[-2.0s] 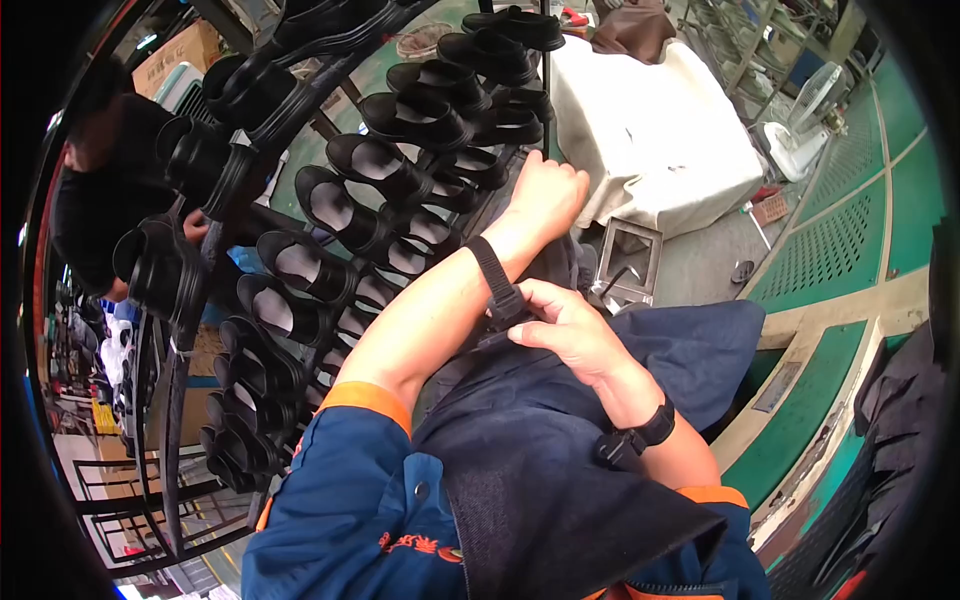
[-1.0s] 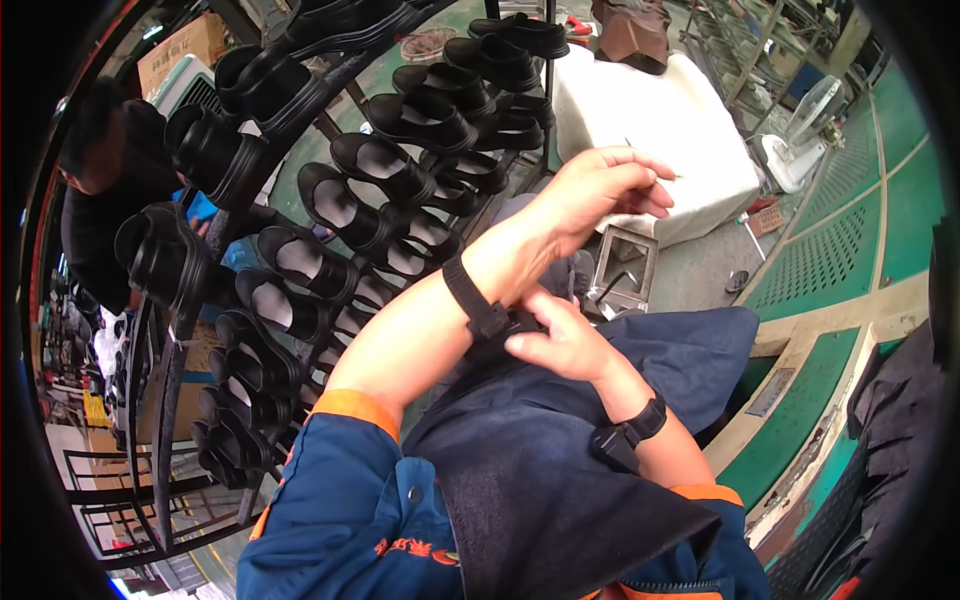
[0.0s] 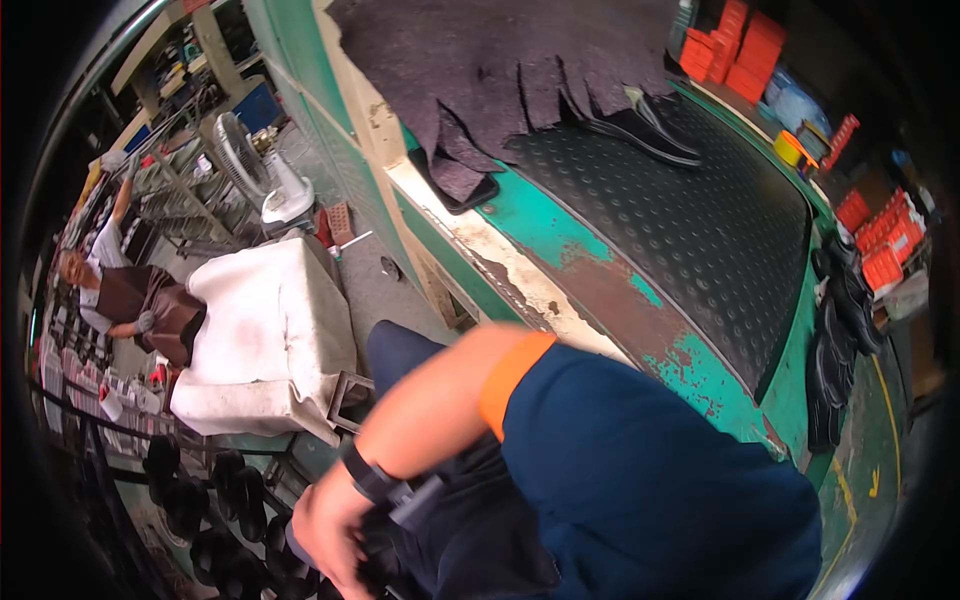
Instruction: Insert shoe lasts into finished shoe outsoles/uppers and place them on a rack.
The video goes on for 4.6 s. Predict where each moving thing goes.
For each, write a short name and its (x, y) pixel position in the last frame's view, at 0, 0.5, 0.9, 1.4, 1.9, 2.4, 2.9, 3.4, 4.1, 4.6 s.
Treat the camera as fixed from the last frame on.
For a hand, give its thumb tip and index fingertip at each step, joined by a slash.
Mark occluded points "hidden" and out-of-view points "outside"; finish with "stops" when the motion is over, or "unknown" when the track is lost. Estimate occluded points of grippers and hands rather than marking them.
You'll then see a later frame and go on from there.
black leather shoe: (657, 129) (646, 123) (633, 117) (606, 105) (393, 484) (394, 498) (350, 523) (390, 486) (400, 487) (397, 498)
left hand: (320, 516)/(308, 503) (298, 510)/(290, 501) (302, 508)/(294, 505) (319, 481)/(292, 441) (356, 489)/(378, 458) (314, 439)/(327, 429) (293, 444)/(318, 434) (322, 430)/(352, 422) (321, 432)/(346, 425) (340, 440)/(356, 434)
right hand: (359, 593)/(356, 583) (643, 76)/(627, 61) (607, 83)/(609, 100) (617, 80)/(609, 3) (355, 361)/(346, 373) (339, 431)/(336, 444) (319, 467)/(318, 482) (337, 408)/(335, 429) (344, 429)/(341, 443) (348, 442)/(344, 454)

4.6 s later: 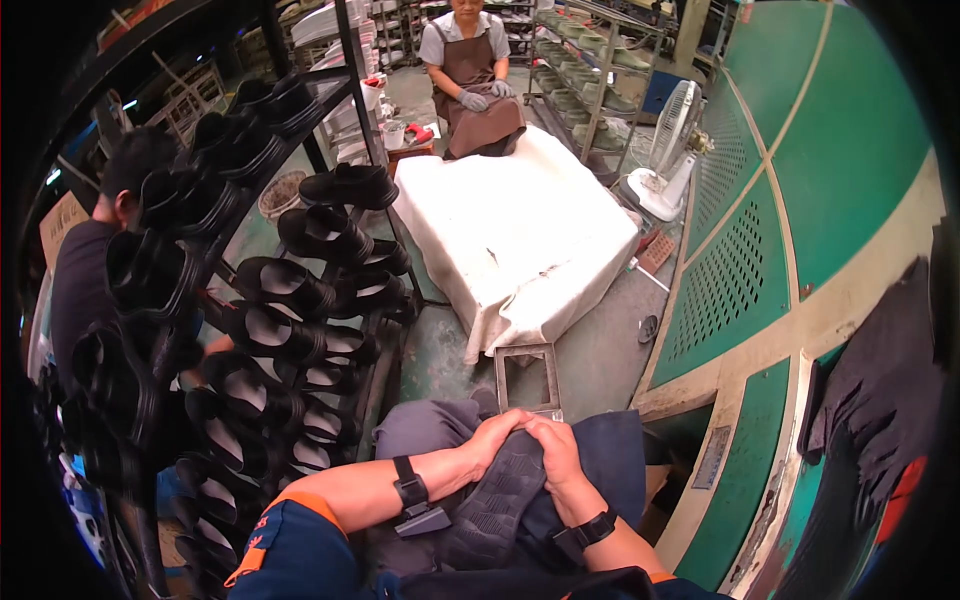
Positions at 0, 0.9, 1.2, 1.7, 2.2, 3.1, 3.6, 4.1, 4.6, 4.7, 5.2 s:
black leather shoe: (498, 498) (529, 458) (526, 470) (549, 442) (526, 470) (531, 480) (363, 426) (417, 501) (339, 547) (338, 560) outside
olive green shoe last: hidden hidden hidden hidden hidden hidden (518, 312) (492, 261) stops
left hand: (525, 412)/(537, 422) (489, 437)/(529, 413) (485, 452)/(521, 463) (497, 442)/(541, 418) (469, 466)/(524, 455) (484, 535)/(519, 488) (348, 552)/(393, 440) (419, 546)/(395, 502) (348, 547)/(354, 534) (334, 550)/(342, 544) outside
right hand: (533, 425)/(514, 424) (586, 364)/(553, 370) (594, 375)/(560, 375) (590, 380)/(579, 368) (574, 389)/(557, 376) (571, 390)/(556, 385) (588, 404)/(536, 386) (462, 448)/(410, 456) (492, 445)/(455, 470) (510, 420)/(479, 431) (514, 408)/(487, 410)

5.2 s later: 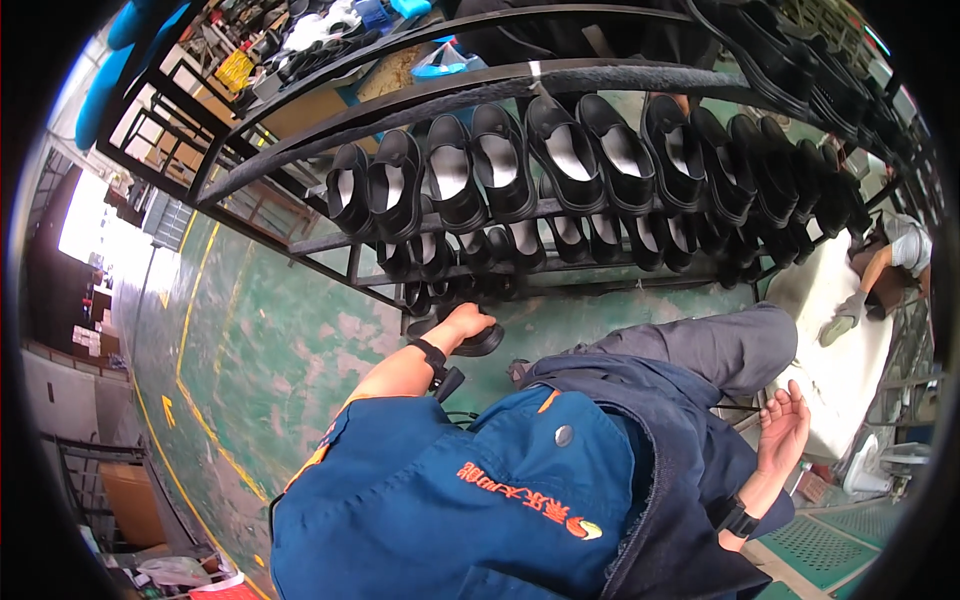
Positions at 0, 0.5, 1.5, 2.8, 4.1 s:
black leather shoe: (458, 333) (435, 366) (488, 359) (466, 338) (489, 308)
left hand: (493, 322)/(480, 317) (467, 350)/(453, 349) (500, 353)/(493, 353) (490, 349)/(473, 334) (505, 314)/(501, 314)
right hand: (803, 401)/(791, 381) (790, 392)/(778, 379) (746, 398)/(740, 386) (727, 402)/(726, 394) (718, 398)/(724, 383)

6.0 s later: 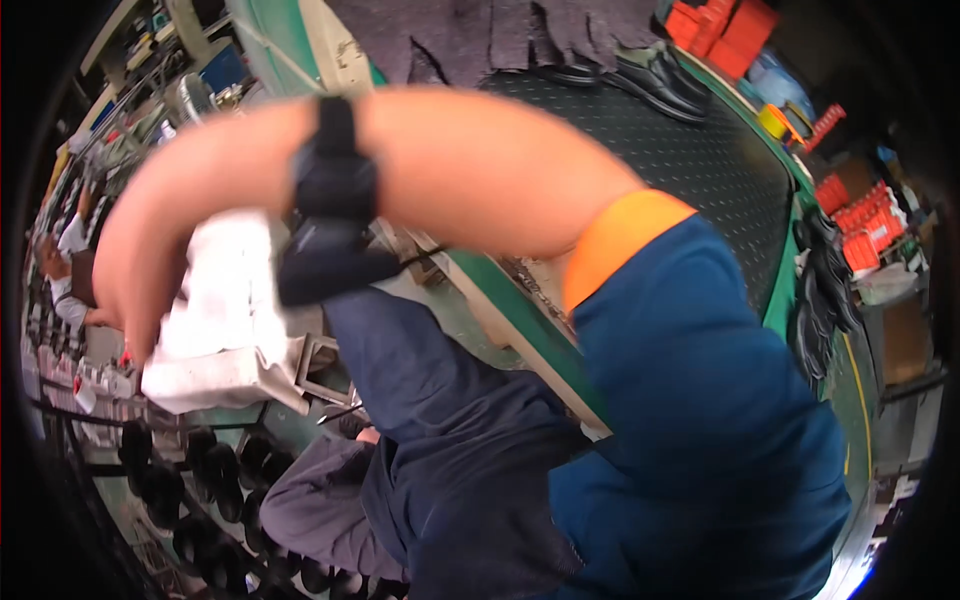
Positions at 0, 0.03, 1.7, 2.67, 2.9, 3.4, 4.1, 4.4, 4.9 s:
black leather shoe: (660, 84) (660, 84) (618, 66) (377, 453) (379, 451) (374, 457) (335, 445) (315, 436) (313, 477)
right hand: (156, 384)/(158, 349) (157, 330)/(162, 298) (632, 12)/outside (331, 356)/(330, 375) (316, 383)/(317, 399) (320, 405)/(321, 418) (287, 349)/(289, 377) (305, 348)/(299, 368) (298, 355)/(286, 373)

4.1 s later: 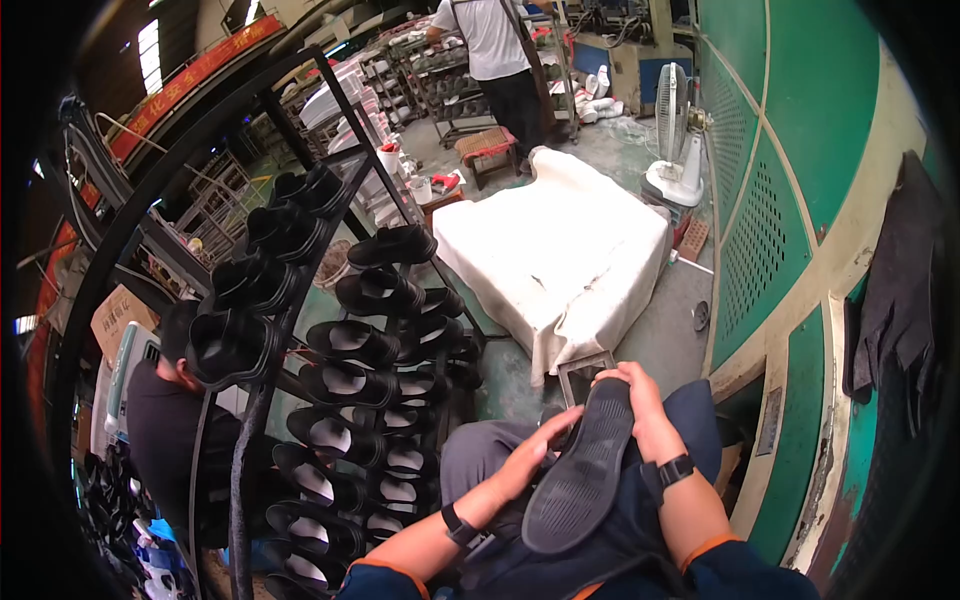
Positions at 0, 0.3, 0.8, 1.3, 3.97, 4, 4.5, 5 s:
black leather shoe: (581, 465) (579, 446) (567, 482) (607, 490) (120, 173) stops
left hand: (547, 435)/(579, 410) (520, 448)/(573, 437) (505, 490)/(554, 459) (573, 545)/(573, 465) (524, 426)/(533, 405) (526, 428)/(536, 407) (558, 448)/(572, 426) (712, 571)/(802, 409)
right hand: (622, 367)/(599, 381) (630, 379)/(606, 382) (637, 389)/(612, 385) (624, 394)/(598, 407) unknown

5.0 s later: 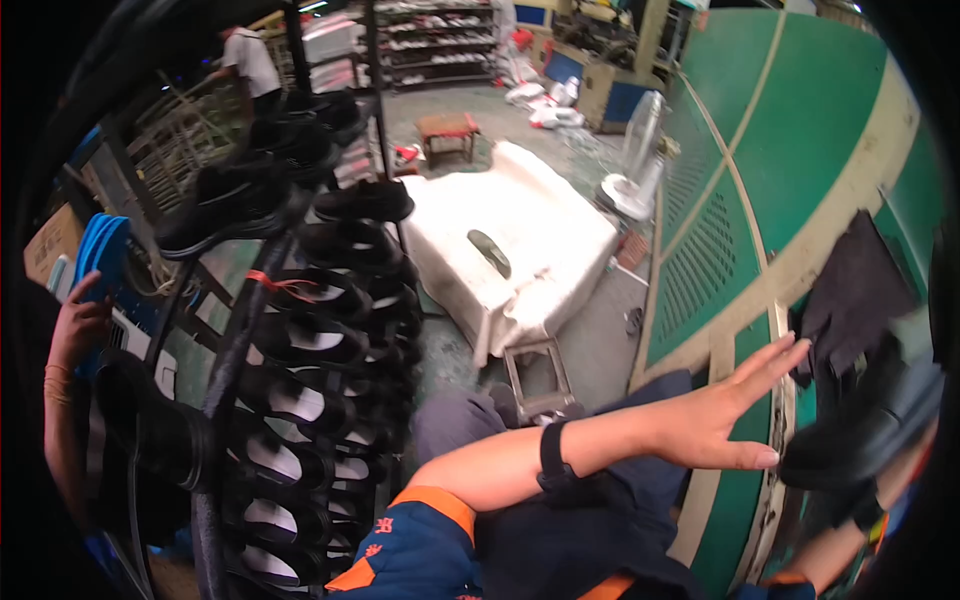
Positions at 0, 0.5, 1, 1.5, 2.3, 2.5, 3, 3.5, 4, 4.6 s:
black leather shoe: (862, 423) (572, 453) (537, 462) (535, 469) (541, 448) (538, 449) (535, 462) stops
left hand: (754, 470)/(789, 351) (549, 427)/(577, 430) (532, 375)/(528, 377) (540, 398)/(554, 404) (522, 403)/(531, 409) (522, 437)/(565, 447) (505, 455)/(559, 465) (502, 458)/(555, 468) (507, 459)/(562, 470) (507, 459)/(562, 471)

